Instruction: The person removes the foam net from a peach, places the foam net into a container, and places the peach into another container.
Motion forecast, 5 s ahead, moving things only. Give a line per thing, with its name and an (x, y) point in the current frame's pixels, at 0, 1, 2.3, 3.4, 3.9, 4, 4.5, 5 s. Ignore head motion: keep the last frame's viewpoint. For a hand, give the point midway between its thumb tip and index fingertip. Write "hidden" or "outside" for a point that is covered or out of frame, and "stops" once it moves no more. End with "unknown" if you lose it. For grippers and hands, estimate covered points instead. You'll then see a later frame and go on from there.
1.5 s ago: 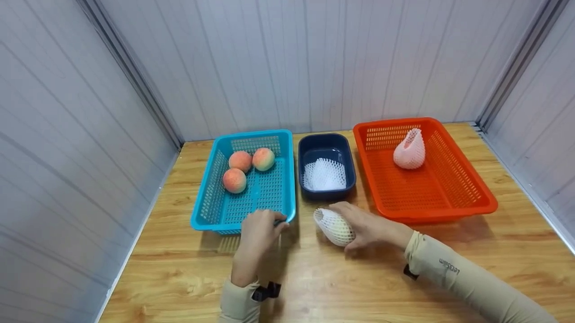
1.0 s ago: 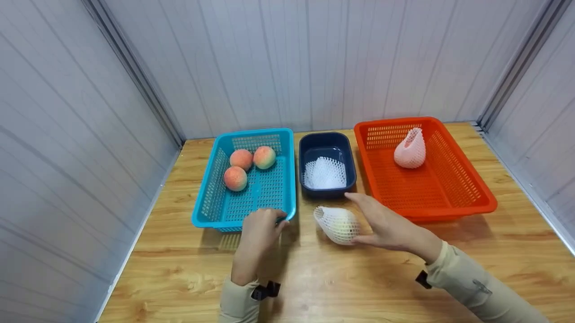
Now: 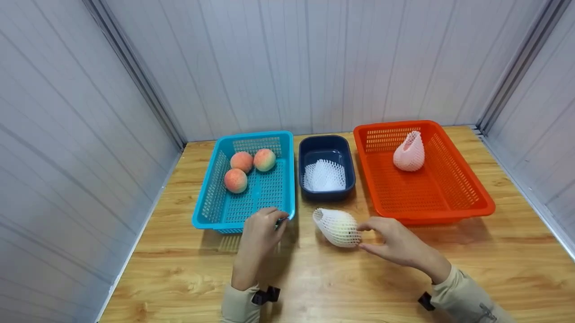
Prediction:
pink and yellow peach: (342, 231) (340, 232) (343, 234) (334, 213) (338, 205) (338, 206) (342, 205) (337, 207)
white foam net: (337, 228) (331, 228) (336, 231) (333, 212) (343, 207) stops
left hand: (284, 216) (285, 220) (285, 221) (286, 220) (286, 219) (287, 219) (311, 217) (323, 212)
right hand: (355, 238) (324, 216) (333, 228) (326, 215) (336, 202) stops

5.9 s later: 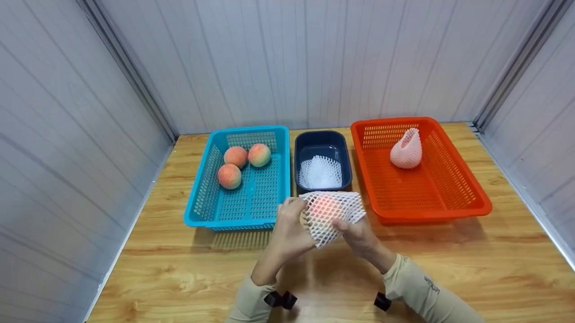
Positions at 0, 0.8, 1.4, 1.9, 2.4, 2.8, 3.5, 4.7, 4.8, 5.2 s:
pink and yellow peach: (324, 211) (315, 217) (309, 220) (306, 220) (298, 216) (277, 202) (259, 175) (251, 172) stops
white foam net: (331, 214) (326, 219) (334, 219) (343, 217) (346, 219) stops
left hand: (322, 218) (313, 219) (310, 220) (311, 219) (302, 215) (280, 201) (261, 174) (250, 172) stops
right hand: (329, 208) (337, 207) (344, 208) (354, 206) (358, 209) stops

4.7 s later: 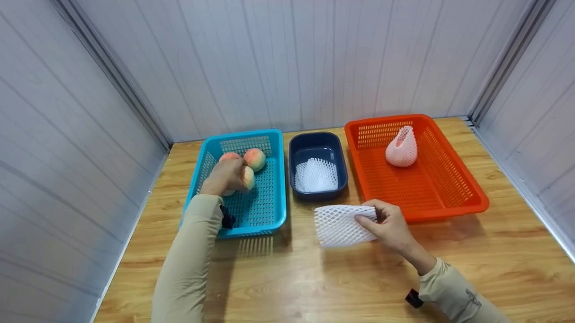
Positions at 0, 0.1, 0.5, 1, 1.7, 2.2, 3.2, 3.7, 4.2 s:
white foam net: (343, 225) (343, 225) (343, 225) (343, 226) (343, 226) (342, 228) (326, 180) (323, 158) (318, 154)
left hand: (244, 178) (245, 177) (246, 179) (247, 180) (247, 167) (248, 173) (278, 194) (286, 208) (285, 212)
right hand: (354, 215) (353, 215) (354, 216) (354, 215) (354, 217) (352, 217) (338, 183) (329, 164) (320, 160)

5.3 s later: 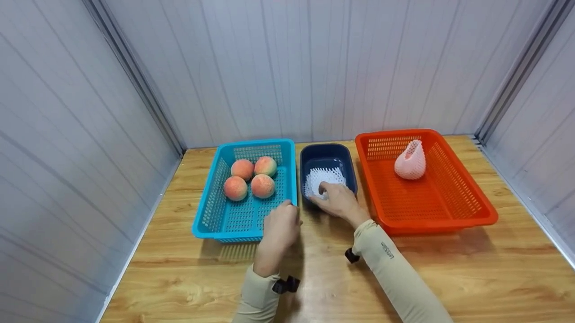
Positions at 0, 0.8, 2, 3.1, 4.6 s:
left hand: (296, 218) (297, 217) (305, 210) (388, 220) (392, 222)
right hand: (310, 195) (310, 202) (337, 200) (393, 154) (398, 160)

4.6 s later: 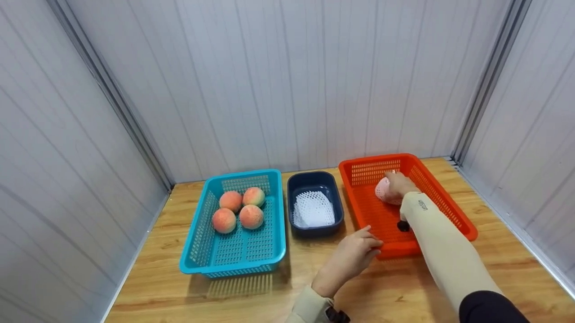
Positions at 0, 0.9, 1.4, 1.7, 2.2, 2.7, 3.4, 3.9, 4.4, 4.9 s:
pink and yellow peach: (389, 191) (382, 185) (376, 195) (376, 199) (375, 207) (363, 221) (341, 241) (317, 249) (311, 262) (315, 262)
white foam net: (387, 188) (380, 181) (374, 191) (374, 195) (374, 204) (363, 218) (340, 239) (317, 246) (310, 262) (311, 263)
left hand: (379, 245) (378, 245) (378, 245) (371, 244) (321, 245) (287, 253) (275, 262) stops
right hand: (381, 184) (371, 180) (367, 192) (367, 197) (366, 206) (355, 221) (333, 241) (311, 250) (305, 262) (308, 261)

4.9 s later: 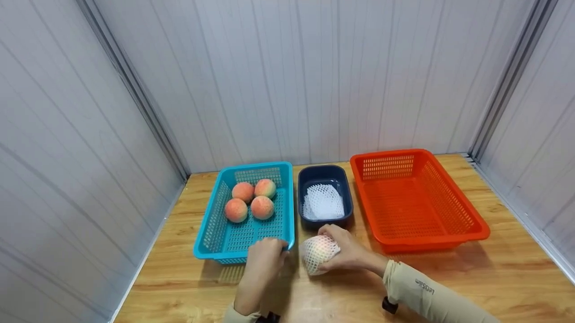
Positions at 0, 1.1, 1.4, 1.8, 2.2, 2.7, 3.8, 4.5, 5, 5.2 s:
pink and yellow peach: (322, 252) (333, 253) (333, 252) (332, 252) (329, 252) (331, 251) (334, 260) (330, 259) stops
white foam net: (318, 253) (329, 253) (329, 253) (328, 253) (326, 253) (327, 253) (332, 260) stops
left hand: (286, 249) (286, 248) (286, 248) (294, 241) (307, 255) (308, 254) (329, 255) (324, 259) stops
right hand: (315, 252) (330, 250) (330, 250) (328, 251) (327, 252) (327, 251) (327, 259) (340, 254) (351, 255) (354, 255)

